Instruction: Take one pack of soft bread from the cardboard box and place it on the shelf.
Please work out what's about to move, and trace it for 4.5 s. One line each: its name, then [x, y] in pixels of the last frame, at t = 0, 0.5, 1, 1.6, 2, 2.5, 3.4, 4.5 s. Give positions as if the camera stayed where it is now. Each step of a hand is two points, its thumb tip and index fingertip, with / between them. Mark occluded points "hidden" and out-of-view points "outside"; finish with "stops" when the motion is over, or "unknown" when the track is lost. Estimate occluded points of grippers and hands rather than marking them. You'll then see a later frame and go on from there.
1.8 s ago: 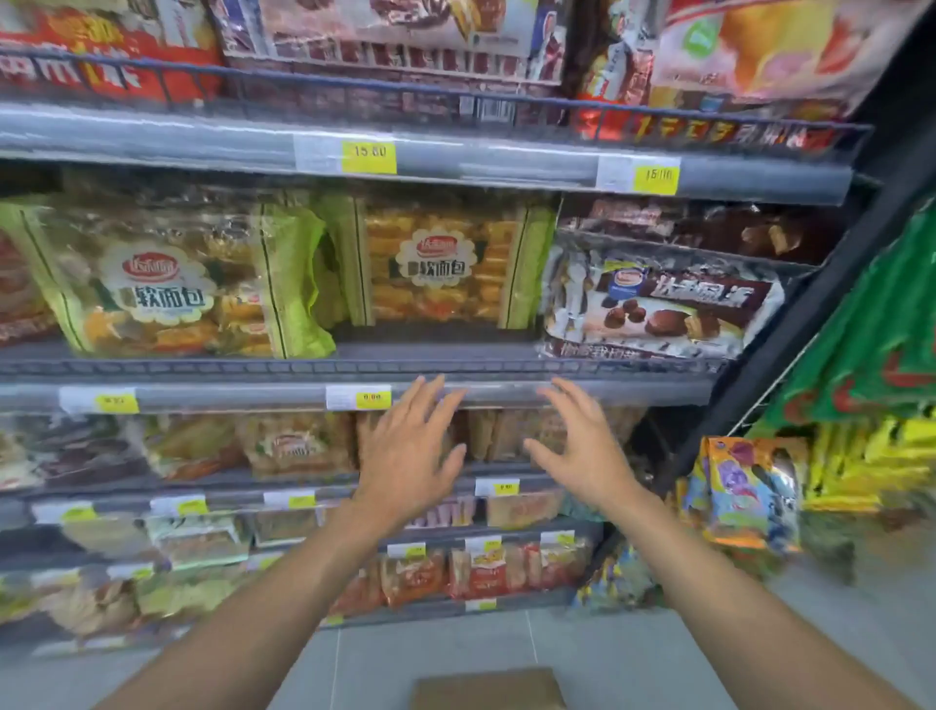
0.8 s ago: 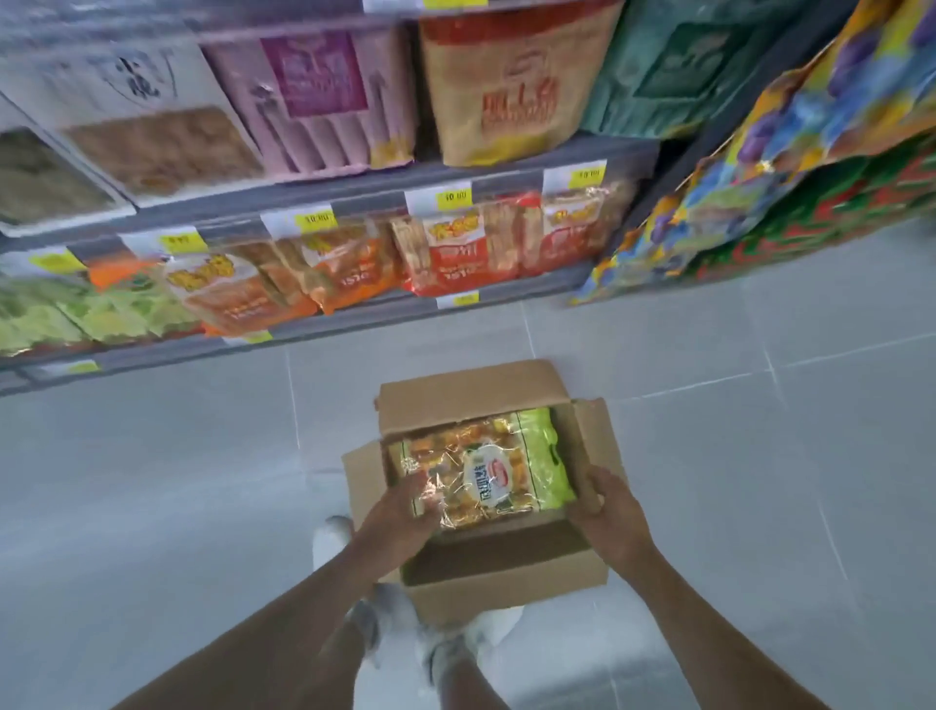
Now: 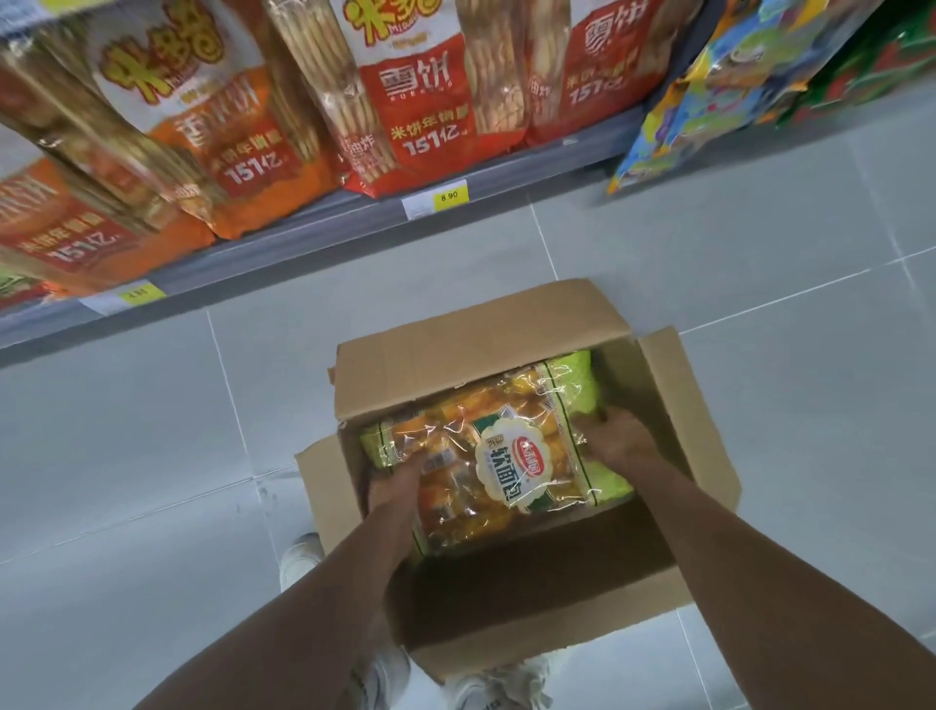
green-edged soft bread pack: [494, 454] [508, 470] [653, 530] hidden hidden hidden hidden hidden
left hand: [435, 444]/[413, 459] [413, 465]/[400, 472] [250, 380]/[218, 431] unknown
right hand: [571, 412]/[582, 428] [614, 429]/[611, 445] outside unknown

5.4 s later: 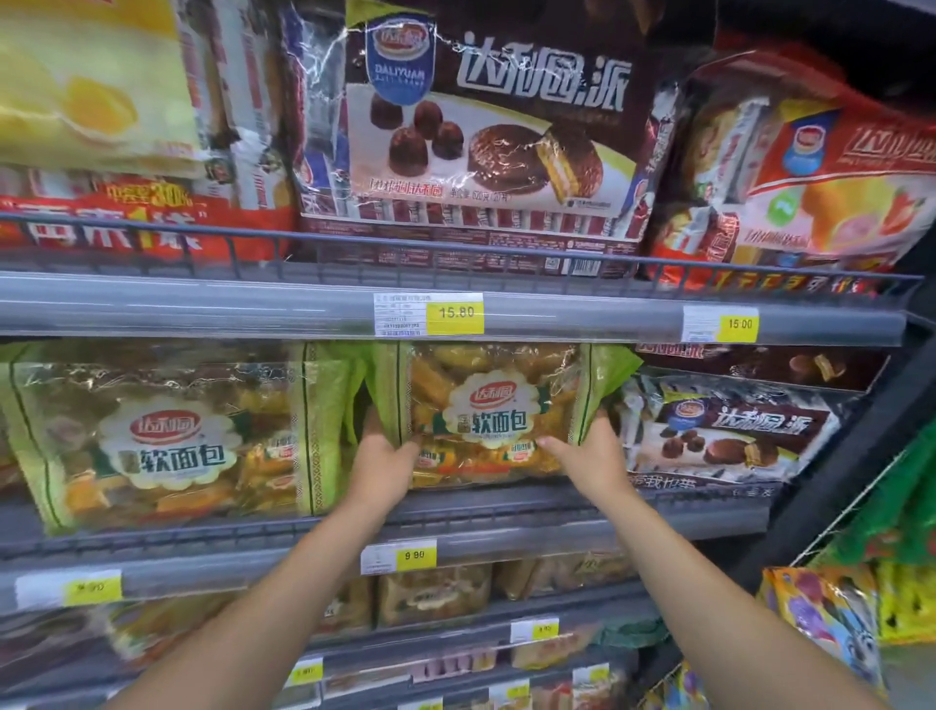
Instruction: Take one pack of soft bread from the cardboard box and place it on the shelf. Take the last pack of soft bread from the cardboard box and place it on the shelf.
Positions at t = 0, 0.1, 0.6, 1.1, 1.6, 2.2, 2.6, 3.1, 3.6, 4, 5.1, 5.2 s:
left hand: [418, 443]/[396, 450] [411, 447]/[400, 459] [450, 476]/[450, 432] [431, 453]/[444, 419] [442, 473]/[444, 427] [546, 638]/[532, 554] outside outside outside outside outside outside
right hand: [539, 437]/[582, 429] [535, 445]/[577, 441] [517, 472]/[529, 451] [507, 457]/[531, 436] [515, 464]/[528, 443] [614, 615]/[618, 538] outside outside outside outside outside outside

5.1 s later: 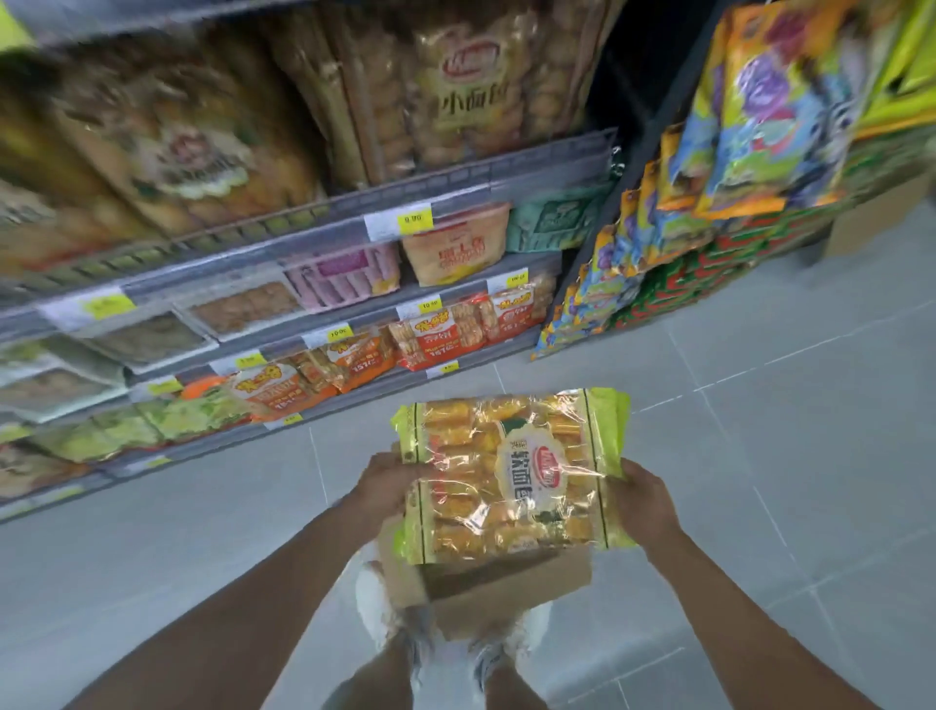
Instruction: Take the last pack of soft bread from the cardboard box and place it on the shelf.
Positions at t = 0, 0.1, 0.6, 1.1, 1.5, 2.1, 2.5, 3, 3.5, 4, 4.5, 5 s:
green-edged soft bread pack: [512, 476] [521, 458] [620, 343] [717, 292] [675, 183] [406, 5] outside outside outside outside outside outside
left hand: [448, 468]/[426, 471] [429, 415]/[425, 438] [287, 285]/[298, 322] [247, 179]/[356, 209] outside unknown
right hand: [609, 478]/[596, 468] [637, 474]/[615, 459] [870, 309]/[896, 231] outside outside outside outside outside outside outside outside outside

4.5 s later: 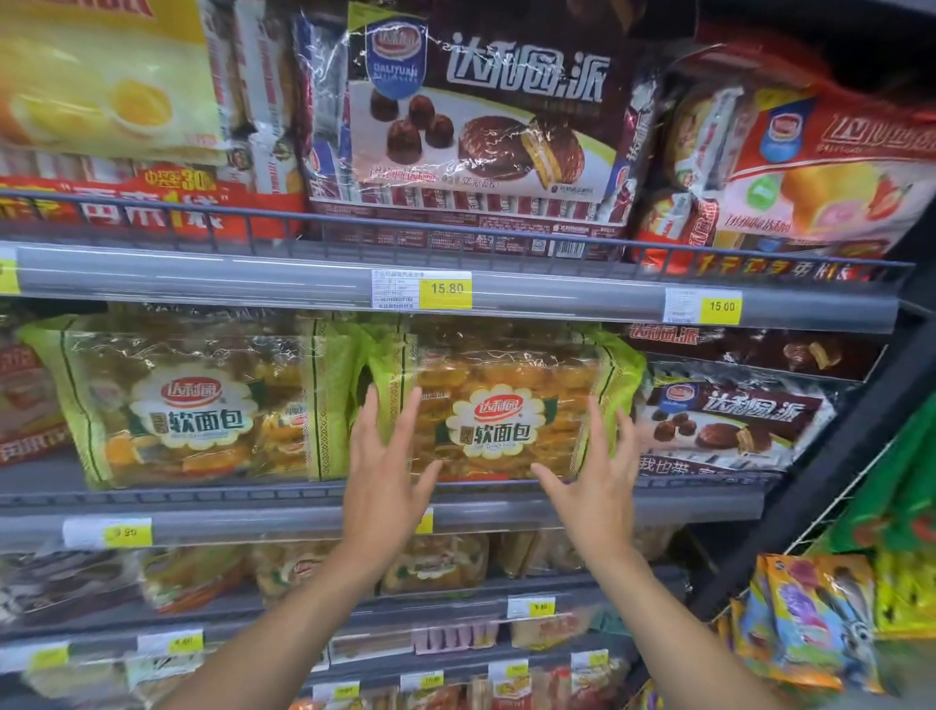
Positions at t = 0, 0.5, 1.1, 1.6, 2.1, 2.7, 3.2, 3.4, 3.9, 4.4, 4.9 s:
green-edged soft bread pack: [197, 403] [197, 403] [197, 403] [197, 403] [197, 403] [224, 398] [210, 399] [229, 395] stops
left hand: [443, 458]/[413, 384] [465, 436]/[432, 357] [444, 452]/[426, 374] [368, 559]/[344, 459] [156, 545]/[70, 458] [140, 435]/[105, 407] [157, 439]/[81, 357] [197, 452]/[151, 361] [210, 431]/[169, 346] [188, 449]/[151, 362] [202, 565]/[195, 518]
right hand: [535, 464]/[593, 400] [528, 443]/[579, 384] [533, 461]/[580, 389] [495, 536]/[539, 435] [303, 544]/[366, 439] [286, 432]/[360, 402] [272, 444]/[306, 393] [256, 462]/[289, 387] [263, 443]/[289, 365] [270, 451]/[292, 376] [320, 523]/[329, 475]

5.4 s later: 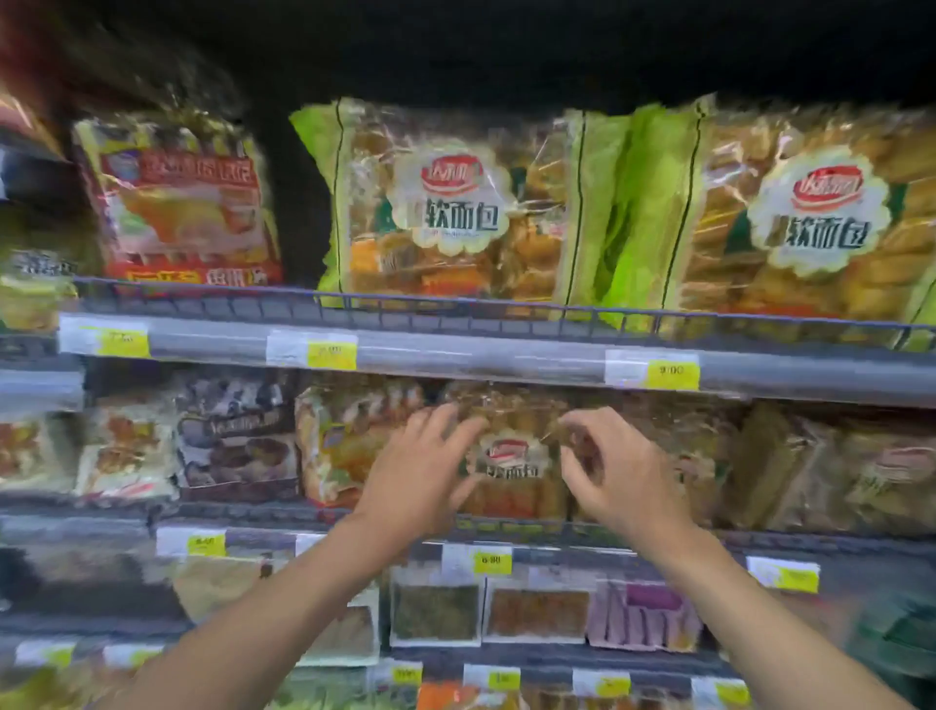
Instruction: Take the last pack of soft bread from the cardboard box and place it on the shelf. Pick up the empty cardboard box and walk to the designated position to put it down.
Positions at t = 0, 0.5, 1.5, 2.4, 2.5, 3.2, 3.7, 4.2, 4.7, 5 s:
left hand: [477, 481]/[473, 428] [502, 497]/[488, 411] [551, 504]/[576, 449] [514, 469]/[450, 406] [509, 466]/[434, 401] [544, 503]/[530, 433] [550, 488]/[550, 417] [552, 490]/[548, 418] [560, 513]/[563, 420] [661, 627]/[654, 457]
right hand: [567, 451]/[561, 425] [513, 507]/[536, 444] [635, 497]/[650, 464] [647, 487]/[745, 434] [644, 483]/[726, 432] [611, 499]/[687, 444] [587, 488]/[640, 423] [591, 492]/[640, 426] [653, 519]/[676, 429] [847, 653]/[841, 479]

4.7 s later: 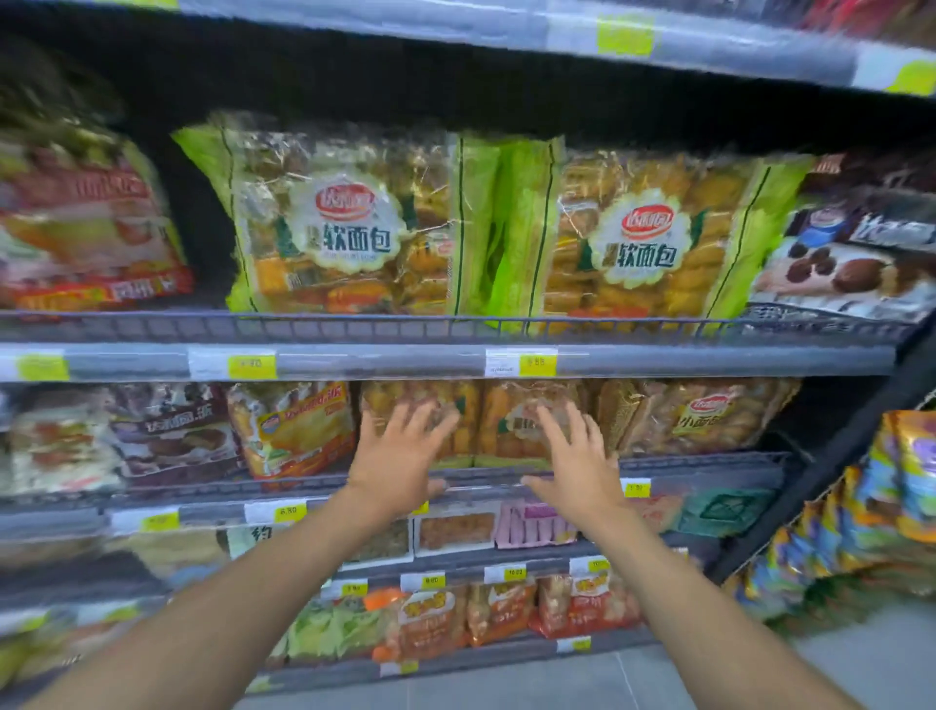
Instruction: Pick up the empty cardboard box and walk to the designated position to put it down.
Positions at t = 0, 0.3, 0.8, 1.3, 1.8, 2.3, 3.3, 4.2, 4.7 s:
open cardboard box: hidden outside outside outside outside outside outside outside [903, 695]
left hand: [453, 476]/[455, 405] [484, 563]/[491, 457] outside outside outside outside outside outside/[679, 628] [731, 693]/[719, 513]
right hand: [521, 471]/[541, 403] [594, 559]/[612, 455] outside outside outside outside outside outside outside

